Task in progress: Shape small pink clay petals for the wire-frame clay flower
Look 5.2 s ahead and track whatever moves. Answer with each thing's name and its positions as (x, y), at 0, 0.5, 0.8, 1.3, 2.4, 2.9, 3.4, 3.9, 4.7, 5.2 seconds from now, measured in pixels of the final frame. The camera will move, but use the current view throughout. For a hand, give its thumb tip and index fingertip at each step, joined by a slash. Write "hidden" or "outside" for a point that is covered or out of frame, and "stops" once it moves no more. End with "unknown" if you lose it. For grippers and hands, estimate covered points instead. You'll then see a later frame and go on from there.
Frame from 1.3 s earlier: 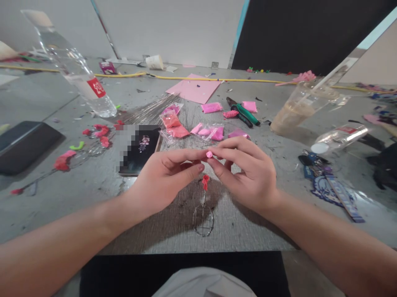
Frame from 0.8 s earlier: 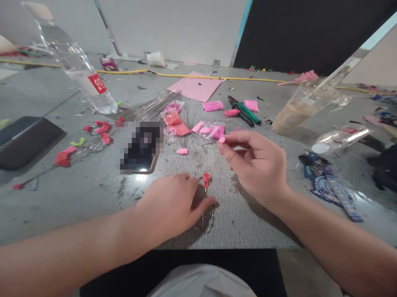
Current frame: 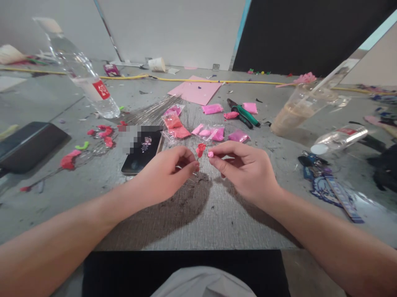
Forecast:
wire frame with red clay flower: (196, 167) (198, 169) (199, 171) (199, 173) (201, 175) (200, 174) (201, 175) (201, 176) (197, 179) (195, 179)
left hand: (202, 163)/(194, 170) (206, 164)/(202, 164) (208, 168)/(204, 167) (208, 168)/(204, 170) (204, 171)/(206, 155) (204, 172)/(208, 157) (204, 173)/(209, 158) (206, 173)/(210, 160) (209, 170)/(211, 158) (208, 168)/(213, 159)
right hand: (210, 159)/(209, 156) (211, 158)/(212, 156) (211, 159)/(212, 158) (208, 159)/(219, 156) (213, 159)/(211, 156) (215, 157)/(210, 151) (214, 157)/(212, 156) stops

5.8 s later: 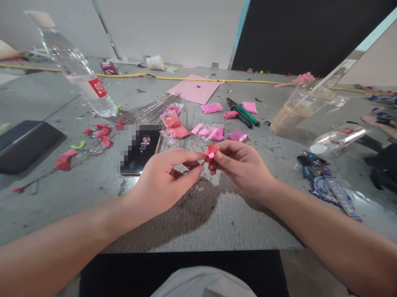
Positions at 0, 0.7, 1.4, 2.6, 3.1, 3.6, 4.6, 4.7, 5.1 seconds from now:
small pink clay petal: (211, 155) (205, 160) (201, 164) hidden hidden hidden hidden hidden hidden
wire frame with red clay flower: (198, 177) (197, 173) (194, 186) stops
clear zip bag of light pink clay: (201, 130) (201, 130) (201, 130) (202, 125) (194, 130) (189, 146) (193, 139) (192, 140) (189, 148)
pink clay lump: hidden (182, 153) hidden hidden (176, 145) (181, 153) stops
left hand: (204, 168)/(207, 161) (200, 172)/(201, 170) (196, 166)/(189, 176) (181, 146)/(185, 148) (195, 142)/(189, 154) (199, 152)/(193, 162) (197, 156)/(188, 166) (198, 158)/(188, 168) (194, 154)/(182, 164)
right hand: (213, 154)/(212, 155) (237, 119)/(237, 130) (232, 136)/(230, 137) (213, 134)/(213, 137) (198, 152)/(198, 158) (203, 160)/(199, 164) (197, 160)/(205, 166) (199, 161)/(206, 167) (202, 156)/(204, 161)

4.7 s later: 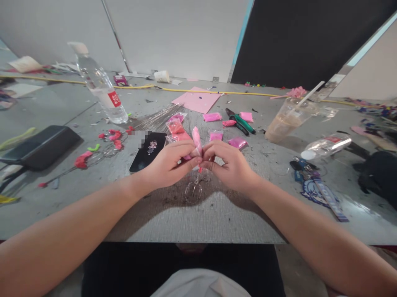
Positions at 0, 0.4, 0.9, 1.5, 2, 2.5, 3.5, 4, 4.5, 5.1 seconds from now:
pink clay lump: (187, 157) (186, 155) hidden hidden hidden hidden hidden hidden (223, 151) (220, 147)
left hand: (200, 159)/(191, 167) (197, 155)/(186, 164) (197, 157)/(188, 164) (197, 156)/(186, 166) (202, 162)/(191, 172) (198, 164)/(184, 173) (194, 140)/(190, 149) (195, 141)/(190, 152) (185, 134)/(185, 141) (195, 145)/(199, 151)
right hand: (201, 162)/(207, 167) (203, 157)/(205, 162) (204, 158)/(203, 157) (206, 157)/(211, 171) (206, 163)/(208, 171) (206, 161)/(210, 174) (213, 149)/(213, 150) (204, 158)/(199, 159) (226, 151)/(229, 153) (200, 160)/(204, 159)

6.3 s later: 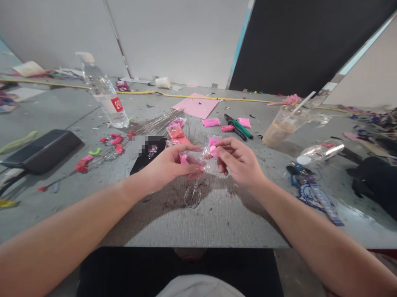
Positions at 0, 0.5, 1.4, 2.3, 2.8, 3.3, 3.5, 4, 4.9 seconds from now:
clear zip bag of light pink clay: (196, 157) (197, 156) (196, 157) (194, 169) (192, 169) (195, 169) (195, 170) (195, 172) (192, 176)
pink clay lump: (213, 151) (213, 154) (210, 152) (208, 162) (204, 162) (203, 158) hidden hidden hidden
left hand: (202, 169)/(203, 152) (202, 166)/(202, 149) (196, 151)/(201, 148) (203, 162)/(209, 156) (204, 162)/(207, 158) (204, 160)/(208, 165) (202, 161)/(206, 166) (202, 160)/(205, 173) (205, 164)/(205, 180)
right hand: (215, 147)/(215, 150) (215, 145)/(216, 153) (214, 152)/(211, 151) (209, 157)/(210, 160) (209, 157)/(208, 165) (205, 164)/(199, 161) (202, 169)/(199, 165) (202, 172)/(199, 173) (195, 194)/(193, 187)

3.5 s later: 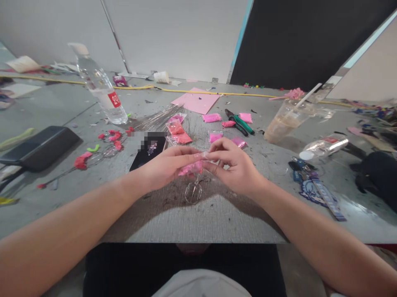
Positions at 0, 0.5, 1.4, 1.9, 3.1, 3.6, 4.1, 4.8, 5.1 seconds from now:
clear zip bag of light pink clay: (195, 166) (195, 168) (192, 172) (202, 160) (199, 157) (196, 160) (196, 161) (198, 161) (197, 154)
left hand: (203, 157)/(206, 162) (202, 155)/(205, 169) (205, 160)/(205, 176) (203, 163)/(206, 166) (202, 157)/(198, 163) (204, 166)/(203, 159) (202, 163)/(201, 158) (206, 164)/(202, 160) (198, 150)/(196, 155)
right hand: (203, 165)/(199, 161) (202, 168)/(200, 169) (195, 191)/(193, 184) (202, 165)/(196, 160) (201, 176)/(188, 155) (197, 192)/(183, 161) (197, 198)/(185, 166) (196, 197)/(188, 164) (199, 192)/(187, 155)

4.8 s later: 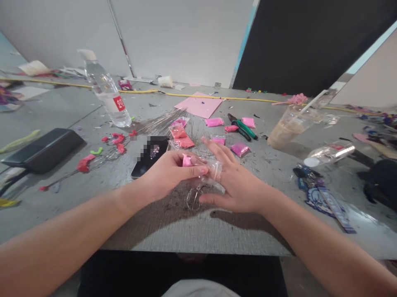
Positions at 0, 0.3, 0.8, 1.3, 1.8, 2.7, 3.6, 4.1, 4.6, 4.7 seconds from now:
clear zip bag of light pink clay: (202, 167) (200, 160) (198, 166) (205, 164) (210, 160) (212, 162) (212, 154) (211, 160) (212, 156) (212, 155)
left hand: (209, 170)/(206, 166) (202, 156)/(199, 160) (208, 173)/(211, 166) (207, 168)/(207, 167) (207, 173)/(207, 169) (208, 169)/(207, 168) (209, 167)/(208, 164) (211, 169)/(203, 169) stops
right hand: (199, 204)/(191, 170) (202, 199)/(191, 161) (201, 198)/(193, 176) (209, 171)/(204, 172) (215, 165)/(228, 148) (207, 166)/(208, 160) (204, 170)/(206, 169) (208, 165)/(208, 168) (211, 159)/(212, 171) (210, 160)/(208, 166)

